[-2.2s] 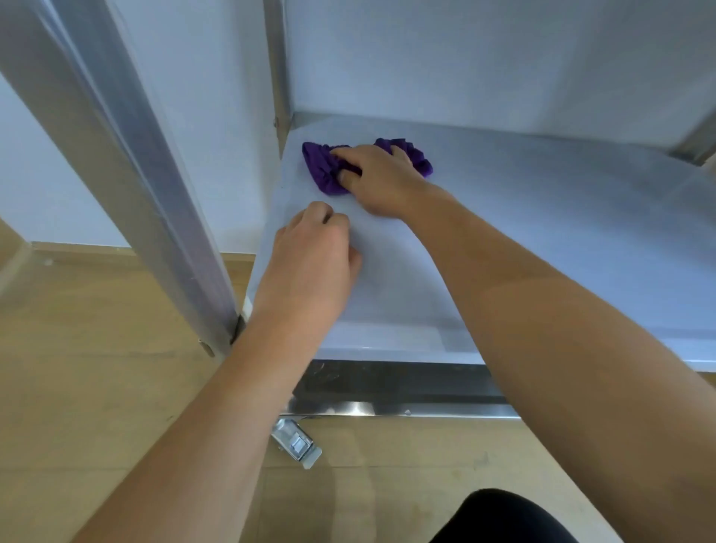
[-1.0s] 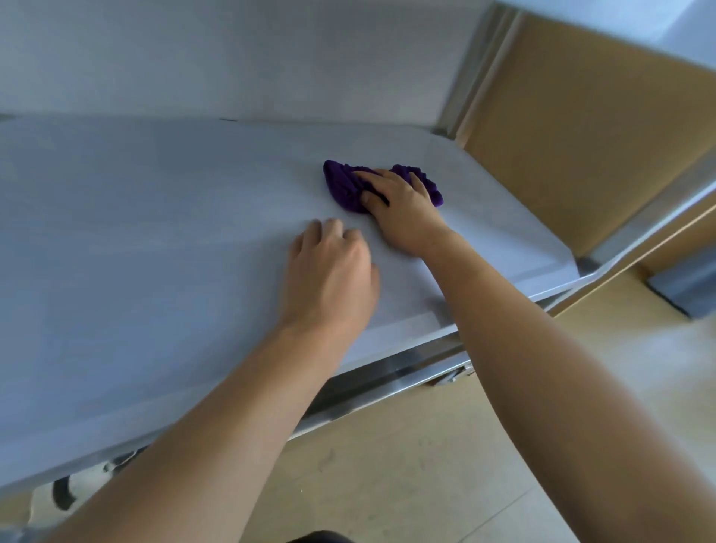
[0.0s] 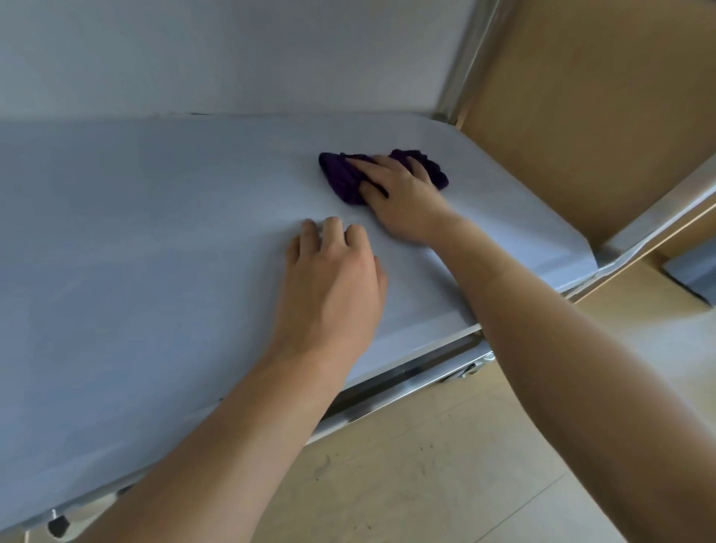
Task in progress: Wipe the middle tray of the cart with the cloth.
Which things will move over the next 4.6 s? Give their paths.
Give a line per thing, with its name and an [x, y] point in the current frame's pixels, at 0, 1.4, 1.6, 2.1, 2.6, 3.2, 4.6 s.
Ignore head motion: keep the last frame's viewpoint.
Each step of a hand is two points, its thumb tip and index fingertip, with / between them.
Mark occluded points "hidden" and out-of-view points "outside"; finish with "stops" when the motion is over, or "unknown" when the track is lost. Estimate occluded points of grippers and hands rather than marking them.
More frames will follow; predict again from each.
purple cloth: [380, 175] [291, 165] [310, 185] [366, 248] [338, 267] [248, 383] outside
left hand: [362, 261]/[344, 259] [351, 244]/[346, 251] [320, 221]/[316, 230] [317, 229]/[309, 226] [330, 288]/[315, 240] [189, 416]/[204, 364] outside
right hand: [363, 179]/[352, 158] [280, 176]/[260, 163] [301, 210]/[282, 207] [348, 269]/[323, 254] [366, 271]/[346, 231] [296, 406]/[282, 348] outside

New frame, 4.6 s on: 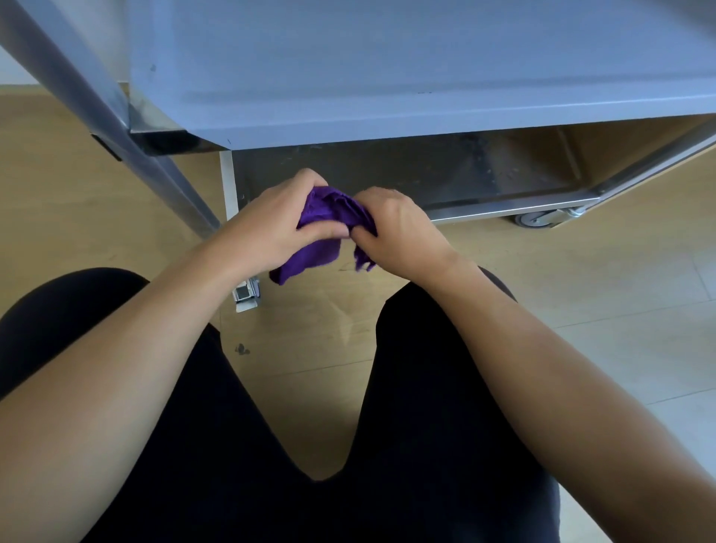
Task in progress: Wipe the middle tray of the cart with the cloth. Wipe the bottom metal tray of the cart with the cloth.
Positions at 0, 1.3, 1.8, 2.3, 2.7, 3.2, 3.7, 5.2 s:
purple cloth: [324, 224] [355, 214] [346, 229] [326, 207] [308, 205] [302, 157] [285, 195] [265, 176]
left hand: [345, 224]/[330, 195] [334, 225]/[334, 183] [318, 220]/[309, 210] [295, 193]/[274, 176] [274, 212]/[265, 200] [276, 228]/[270, 210] [274, 223]/[252, 196] [283, 183]/[261, 154]
right hand: [360, 226]/[356, 226] [383, 204]/[418, 144] [360, 233]/[369, 214] [336, 192]/[344, 174] [322, 201]/[311, 177] [282, 172]/[271, 148] [278, 208]/[263, 200] [330, 222]/[363, 174]

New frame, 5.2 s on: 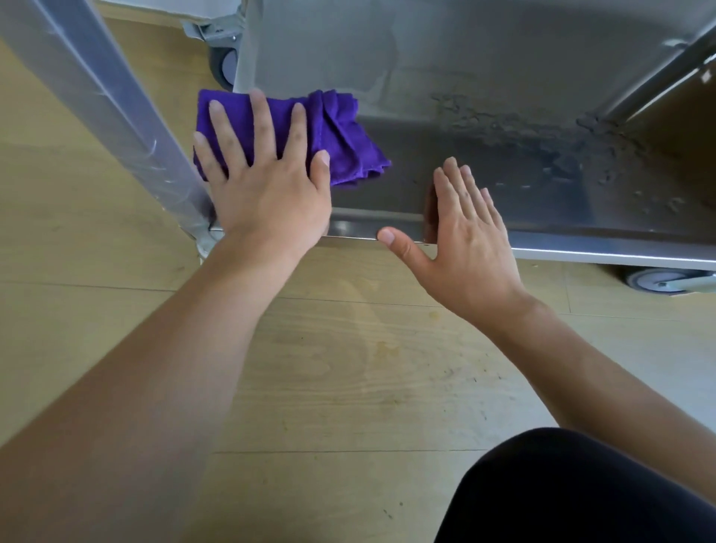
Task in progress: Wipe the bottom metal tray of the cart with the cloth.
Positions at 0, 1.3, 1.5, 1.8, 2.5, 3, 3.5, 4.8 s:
purple cloth: [291, 137] [335, 136] [336, 138] [374, 104] [346, 107] [484, 130] [483, 121] [712, 176]
left hand: [319, 151]/[292, 101] [285, 190]/[270, 136] [285, 193]/[270, 137] [288, 196]/[272, 135] [318, 185]/[304, 129] [413, 201]/[417, 151] [412, 200]/[419, 156] [622, 269]/[628, 206]
right hand: [384, 228]/[447, 162] [340, 136]/[302, 111] [334, 141]/[307, 110] [359, 108]/[365, 73] [342, 124]/[349, 85] [480, 137]/[502, 108] [483, 141]/[491, 104] outside

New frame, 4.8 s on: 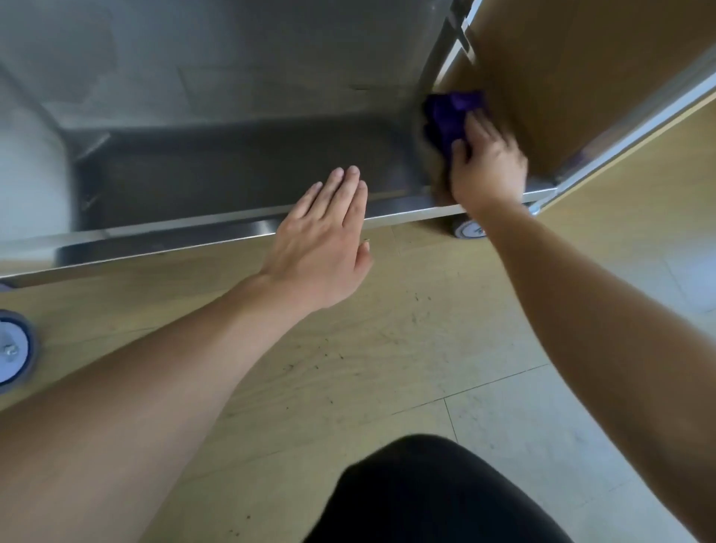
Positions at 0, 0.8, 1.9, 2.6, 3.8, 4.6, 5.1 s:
purple cloth: [455, 125] [427, 101] [248, 87] [270, 77] [188, 104] [89, 116] [4, 187]
left hand: [367, 232]/[360, 171] [332, 179]/[331, 147] [203, 154]/[213, 138] [142, 145]/[159, 132] [227, 131]/[225, 81] outside outside
right hand: [461, 142]/[472, 112] [429, 115]/[441, 91] [264, 107]/[272, 79] [283, 96]/[287, 61] [259, 125]/[282, 91] [31, 131]/[56, 85] outside

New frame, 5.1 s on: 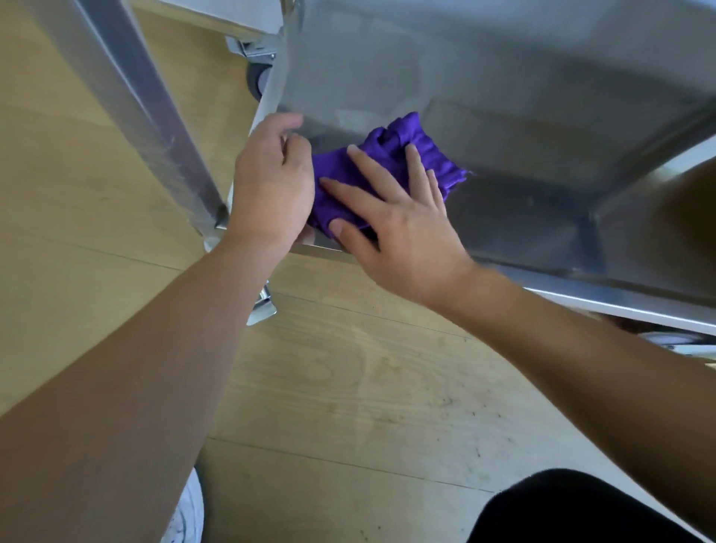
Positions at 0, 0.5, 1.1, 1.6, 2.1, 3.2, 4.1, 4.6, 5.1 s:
purple cloth: [380, 176] [353, 105] [355, 76] [366, 88] [530, 138] [580, 116] outside [696, 170] outside
left hand: [293, 137]/[306, 115] [309, 175]/[305, 148] [317, 192]/[312, 160] [319, 202]/[314, 175] [422, 202]/[408, 181] [507, 221]/[486, 198] [624, 256]/[623, 231] [625, 251]/[621, 227] [617, 253]/[610, 239]
right hand: [336, 216]/[329, 172] [325, 128]/[319, 99] [335, 77]/[317, 45] [370, 98]/[337, 74] [548, 144]/[517, 138] [575, 130]/[581, 100] outside [704, 187]/[713, 157] outside

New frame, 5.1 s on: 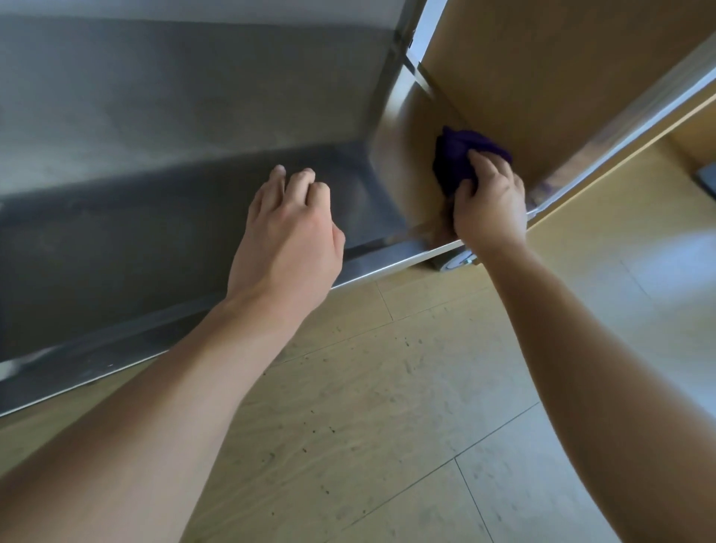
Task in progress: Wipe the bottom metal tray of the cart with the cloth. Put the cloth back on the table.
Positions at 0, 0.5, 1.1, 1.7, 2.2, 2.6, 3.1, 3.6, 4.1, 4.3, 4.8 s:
purple cloth: [470, 162] [351, 158] outside outside outside outside hidden hidden hidden hidden hidden
left hand: [318, 220]/[314, 205] [167, 216]/[186, 192] outside outside outside outside unknown
right hand: [470, 182]/[475, 150] [345, 185]/[348, 145] outside outside outside outside unknown

